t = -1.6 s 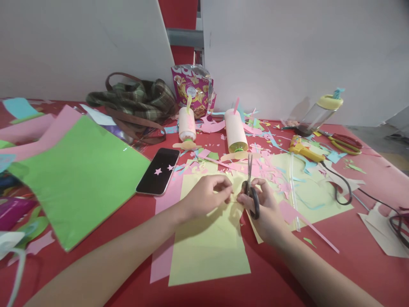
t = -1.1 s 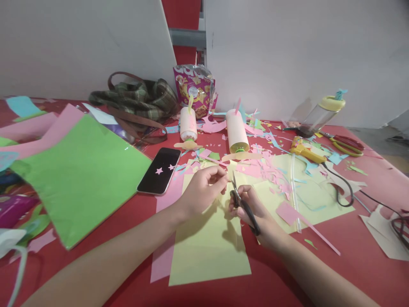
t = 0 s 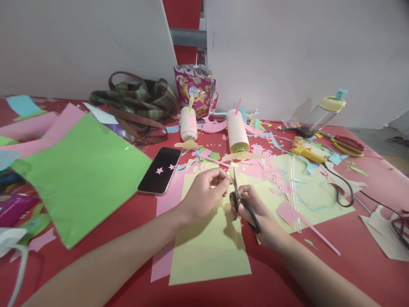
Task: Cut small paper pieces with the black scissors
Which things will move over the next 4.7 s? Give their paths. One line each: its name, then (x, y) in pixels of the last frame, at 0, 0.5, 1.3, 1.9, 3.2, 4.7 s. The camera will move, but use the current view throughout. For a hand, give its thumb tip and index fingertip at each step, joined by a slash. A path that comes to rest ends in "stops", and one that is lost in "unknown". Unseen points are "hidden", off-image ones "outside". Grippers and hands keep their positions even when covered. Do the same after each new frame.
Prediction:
black-handled scissors: (237, 194) (236, 195) (232, 200) (245, 193) (237, 194) (237, 194)
small yellow paper piece: (231, 179) (229, 178) (225, 178) (233, 207) (232, 181) (234, 182)
left hand: (229, 181)/(229, 190) (227, 180)/(226, 188) (223, 183)/(220, 189) (233, 209)/(228, 217) (228, 181)/(227, 192) (234, 184)/(231, 198)
right hand: (239, 205)/(242, 200) (237, 208)/(241, 202) (232, 214)/(240, 209) (236, 209)/(250, 196) (242, 211)/(242, 199) (242, 208)/(241, 201)

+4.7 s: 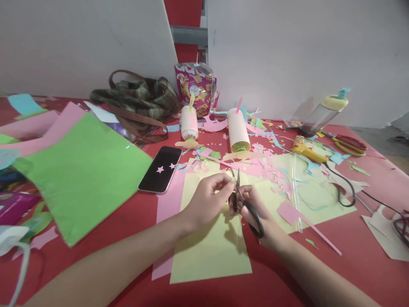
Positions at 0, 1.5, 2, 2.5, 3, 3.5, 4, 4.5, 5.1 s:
black-handled scissors: (238, 194) (237, 194) (234, 199) (238, 196) (247, 194) (249, 194) (249, 194) (242, 191) (238, 194)
small yellow paper piece: (235, 182) (232, 179) (227, 180) (225, 190) (234, 212) (235, 206) (235, 206) (231, 186) (233, 180)
left hand: (235, 184)/(232, 198) (230, 185)/(228, 194) (224, 187)/(219, 194) (222, 191)/(218, 199) (229, 214)/(223, 221) (230, 209)/(230, 215) (233, 210)/(227, 221) (229, 185)/(226, 197) (230, 183)/(230, 195)
right hand: (243, 207)/(242, 200) (241, 210)/(242, 204) (237, 217)/(240, 207) (234, 214)/(244, 203) (235, 214)/(249, 198) (238, 207)/(250, 195) (238, 209)/(250, 195) (241, 202)/(248, 198) (243, 211)/(242, 202)

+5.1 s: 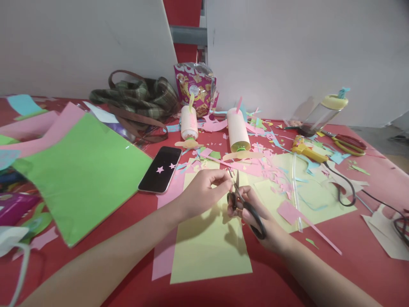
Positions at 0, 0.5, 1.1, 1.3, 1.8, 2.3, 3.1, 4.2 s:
black-handled scissors: (238, 194) (238, 194) (239, 193) (239, 193) (238, 193) (235, 196) (239, 193) (248, 191)
small yellow paper piece: (233, 180) (235, 182) (236, 182) (236, 182) (235, 181) (231, 181) (228, 191) (236, 204)
left hand: (230, 182)/(230, 194) (232, 184)/(229, 196) (235, 184)/(234, 198) (234, 183)/(233, 197) (233, 183)/(230, 196) (228, 184)/(226, 196) (225, 192)/(219, 202) (232, 206)/(230, 216)
right hand: (243, 211)/(243, 202) (246, 209)/(242, 201) (244, 208)/(242, 200) (244, 208)/(241, 201) (243, 209)/(242, 202) (240, 212)/(241, 206) (237, 207)/(244, 199) (239, 204)/(251, 194)

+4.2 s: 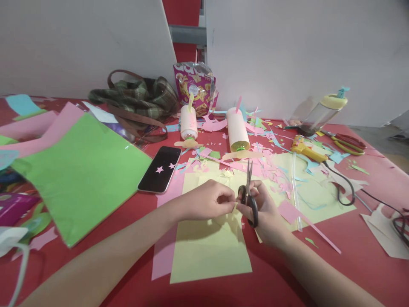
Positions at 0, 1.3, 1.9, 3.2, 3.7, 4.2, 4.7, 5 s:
black-handled scissors: (247, 191) (236, 192) (237, 192) (232, 197) (241, 191) (245, 191) (248, 189) (250, 189)
small yellow paper piece: (236, 204) (232, 180) (233, 178) (225, 179) (227, 188) (235, 210) (234, 202) (237, 204)
left hand: (232, 205)/(229, 216) (229, 180)/(229, 191) (230, 181)/(226, 192) (223, 184)/(218, 192) (224, 190)/(221, 198) (230, 212)/(229, 220) (230, 205)/(229, 214) (231, 208)/(236, 214)
right hand: (239, 204)/(251, 194) (247, 209)/(240, 201) (245, 205)/(241, 202) (238, 211)/(238, 206) (241, 206)/(247, 197) (235, 213)/(250, 196) (238, 207)/(251, 194) (240, 203)/(253, 192)

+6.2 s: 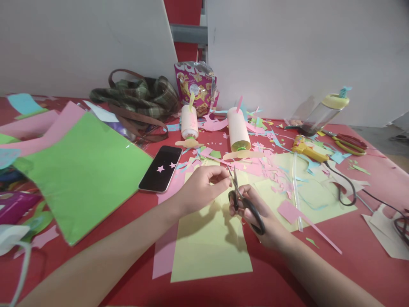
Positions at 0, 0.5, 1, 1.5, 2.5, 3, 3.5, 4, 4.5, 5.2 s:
black-handled scissors: (237, 192) (237, 192) (236, 192) (234, 197) (248, 190) (252, 189) (246, 188) (239, 192) stops
small yellow paper piece: (232, 179) (232, 179) (231, 179) (227, 180) (236, 206) (240, 204) (234, 189) (233, 183) stops
left hand: (230, 181)/(230, 190) (230, 182)/(230, 191) (230, 181)/(230, 188) (226, 184)/(222, 191) (232, 207)/(234, 214) (237, 204)/(235, 214) (234, 187)/(234, 196) (230, 182)/(233, 192) (231, 182)/(231, 193) (231, 184)/(230, 194)
right hand: (243, 211)/(242, 199) (244, 210)/(243, 201) (242, 208)/(242, 202) (237, 214)/(239, 206) (238, 206)/(251, 196) (241, 203)/(254, 193) (243, 203)/(250, 194) (246, 211)/(243, 200) stops

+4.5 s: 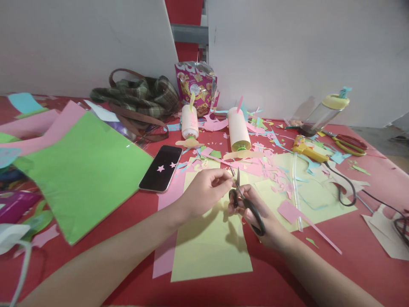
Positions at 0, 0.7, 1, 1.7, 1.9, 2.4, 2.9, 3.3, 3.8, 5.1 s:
black-handled scissors: (238, 191) (238, 191) (238, 191) (238, 191) (238, 191) (236, 192) (233, 197) (239, 193) (247, 192) (241, 188)
small yellow paper piece: (234, 180) (234, 181) (234, 181) (234, 179) (234, 179) (231, 179) (225, 180) (225, 188) (234, 209) (233, 182)
left hand: (231, 181)/(231, 192) (232, 183)/(231, 194) (232, 183)/(231, 193) (231, 182)/(233, 190) (231, 182)/(231, 191) (228, 183)/(228, 191) (221, 185)/(220, 193) (222, 186)/(221, 195) (230, 212)/(232, 222) (231, 180)/(232, 191)
right hand: (245, 211)/(243, 200) (245, 209)/(243, 201) (244, 209)/(242, 201) (249, 210)/(243, 203) (247, 210)/(243, 203) (244, 212)/(241, 203) (238, 213)/(239, 203) (238, 207)/(247, 197) (236, 210)/(251, 193) (247, 204)/(245, 195)

